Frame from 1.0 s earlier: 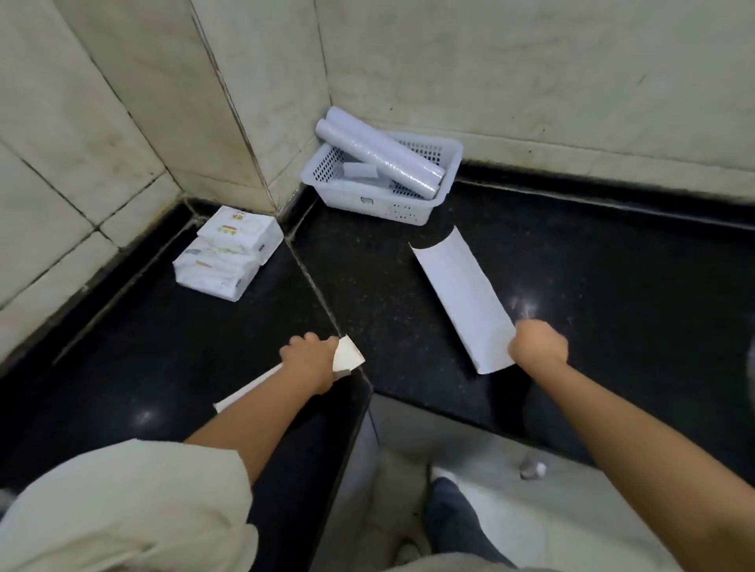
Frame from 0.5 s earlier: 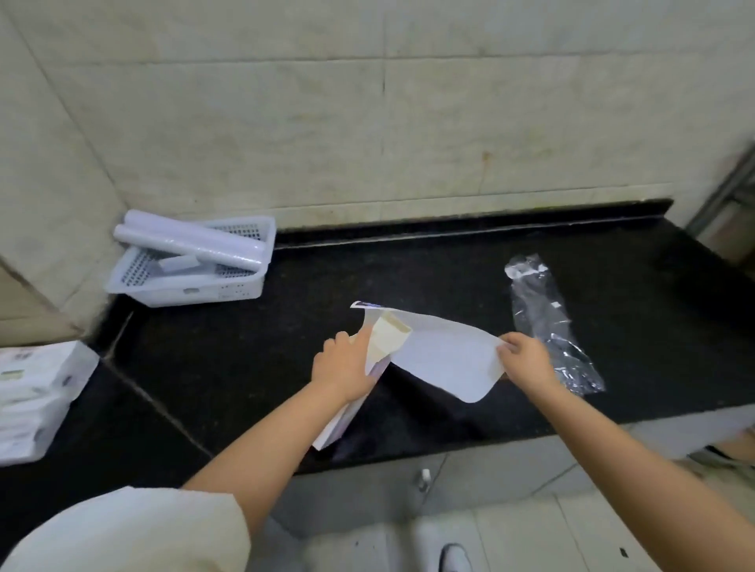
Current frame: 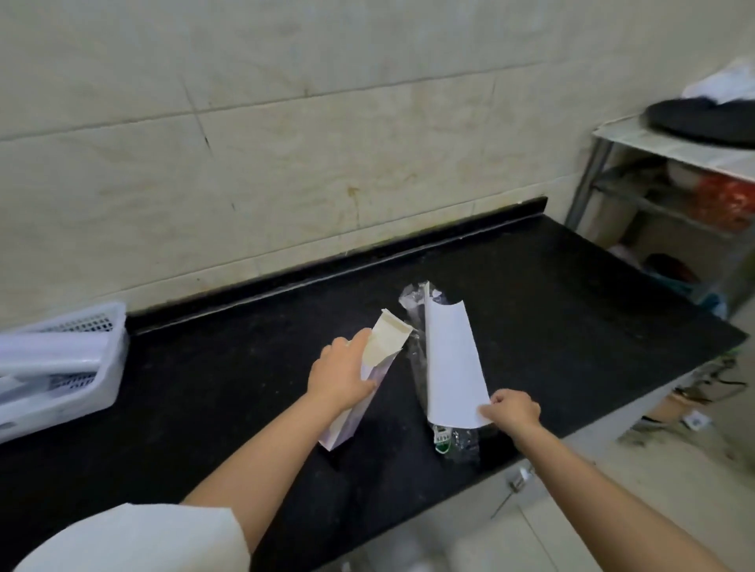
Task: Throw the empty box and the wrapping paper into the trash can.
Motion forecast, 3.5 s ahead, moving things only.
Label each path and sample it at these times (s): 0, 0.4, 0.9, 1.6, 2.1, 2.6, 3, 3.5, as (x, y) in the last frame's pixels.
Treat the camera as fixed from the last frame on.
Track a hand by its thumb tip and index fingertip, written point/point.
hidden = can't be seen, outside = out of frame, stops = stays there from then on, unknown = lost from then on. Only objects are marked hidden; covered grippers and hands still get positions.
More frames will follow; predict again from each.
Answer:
long empty cardboard box: (365, 381) (376, 374) (352, 378) outside outside outside outside outside
curled white wrapping paper: (454, 362) (456, 367) (434, 355) outside hidden hidden outside outside
clear plastic wrapper: (421, 360) (421, 360) (405, 340) outside hidden hidden outside outside
left hand: (376, 378)/(368, 334) (388, 369)/(386, 330) (364, 366)/(356, 341) outside outside outside outside outside
right hand: (486, 408)/(492, 412) (469, 422)/(470, 430) (427, 416)/(427, 413) outside unknown

